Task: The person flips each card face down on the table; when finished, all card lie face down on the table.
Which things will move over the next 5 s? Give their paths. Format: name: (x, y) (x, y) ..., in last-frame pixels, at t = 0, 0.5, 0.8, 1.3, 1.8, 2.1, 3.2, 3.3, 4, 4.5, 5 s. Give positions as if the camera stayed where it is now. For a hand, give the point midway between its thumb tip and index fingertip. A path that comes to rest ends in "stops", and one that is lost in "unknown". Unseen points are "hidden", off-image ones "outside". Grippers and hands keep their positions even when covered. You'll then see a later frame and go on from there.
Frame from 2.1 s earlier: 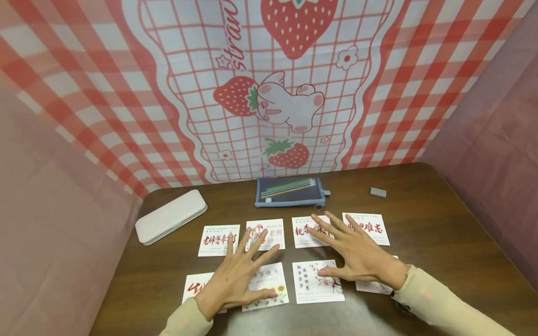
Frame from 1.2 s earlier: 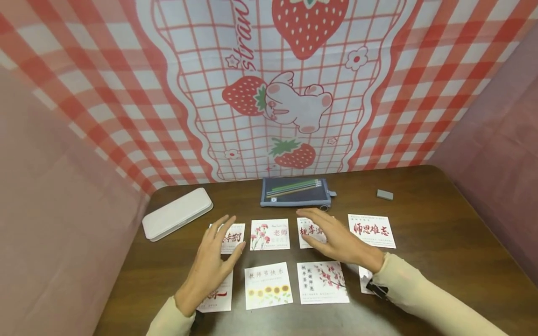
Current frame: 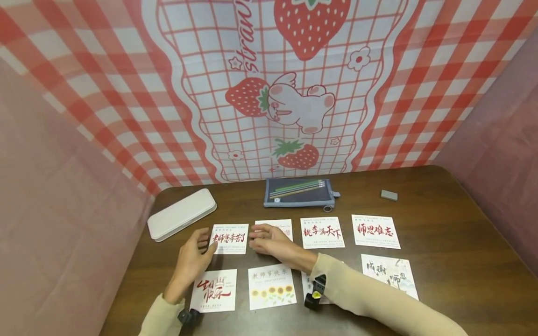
white card with red calligraphy 老师您辛苦了: (229, 239) (228, 239) (226, 238) (226, 235) (231, 229) (233, 227) (227, 231) (226, 233) (226, 237) stops
left hand: (212, 236) (213, 237) (215, 236) (230, 240) (235, 237) (230, 233) (210, 236) (210, 238) (211, 244) (213, 245) (216, 243)
right hand: (251, 235) (248, 232) (248, 231) (244, 229) (237, 231) (238, 229) (244, 227) (243, 228) (243, 232) (243, 233) (255, 230)

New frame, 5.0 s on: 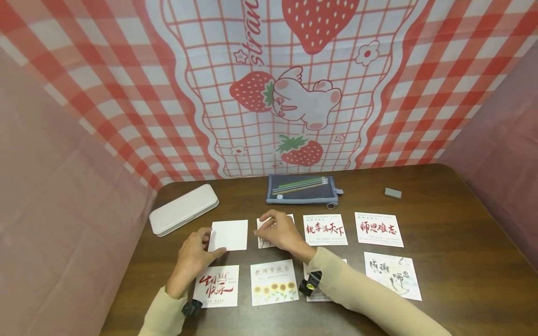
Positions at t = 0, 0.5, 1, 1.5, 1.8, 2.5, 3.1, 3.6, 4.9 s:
white card with pink carnations: (276, 231) (276, 231) (276, 231) (277, 231) (278, 230) (279, 230) (277, 228) (274, 227) (277, 219)
left hand: (218, 240) (244, 232) (266, 231) (268, 232) (268, 232) (271, 232) (276, 228) (280, 226) (262, 222)
right hand: (258, 226) (281, 220) (296, 218) (295, 221) (295, 222) (295, 223) (298, 215) (285, 222) (289, 216)

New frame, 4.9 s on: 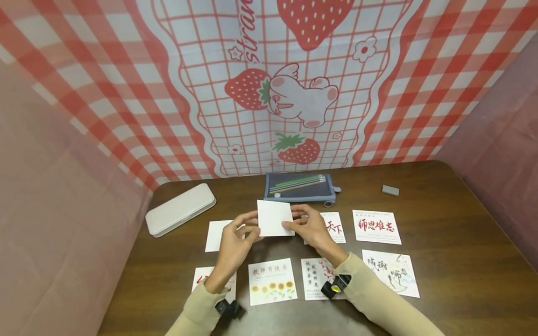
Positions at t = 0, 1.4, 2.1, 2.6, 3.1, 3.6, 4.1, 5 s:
white card with pink carnations: (275, 218) (276, 229) stops
left hand: (260, 221) (259, 234) (260, 233) (279, 224) (299, 223) (307, 226) (311, 227) (314, 229)
right hand: (286, 215) (289, 223) (291, 224) (312, 221) (330, 221) (340, 222) (341, 223) (344, 220)

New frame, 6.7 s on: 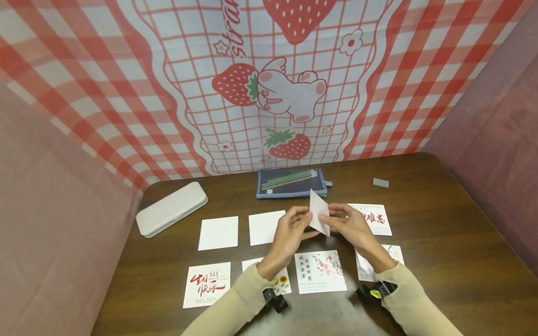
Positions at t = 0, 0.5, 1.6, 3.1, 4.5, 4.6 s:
left hand: (311, 211) (302, 213) (303, 224) (312, 217) (362, 213) (362, 213)
right hand: (324, 210) (334, 208) (333, 216) (347, 211) (386, 213) (386, 214)

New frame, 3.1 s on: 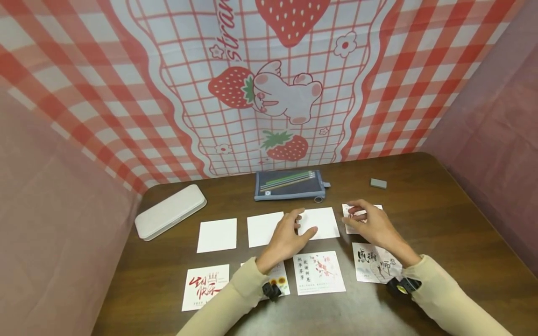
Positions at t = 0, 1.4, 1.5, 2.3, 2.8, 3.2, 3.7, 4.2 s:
left hand: (310, 218) (360, 213) (359, 214) (360, 216) (361, 217) (363, 218) stops
right hand: (345, 211) (384, 213) (383, 214) (385, 214) (385, 212) (386, 212) (388, 213) (392, 208)

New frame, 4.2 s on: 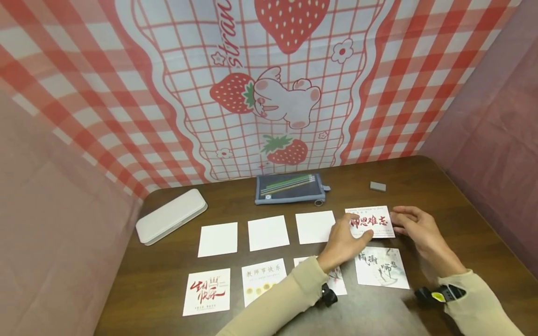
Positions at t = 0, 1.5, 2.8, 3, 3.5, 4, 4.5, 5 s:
white card with red calligraphy 师恩难忘: (370, 222) (362, 212) (369, 220) stops
left hand: (364, 223) (353, 208) (351, 228) (351, 228) (348, 219) (310, 227) (279, 234) (239, 247)
right hand: (391, 210) (369, 212) (384, 217) (383, 217) (375, 212) (329, 229) (293, 247) (264, 263)

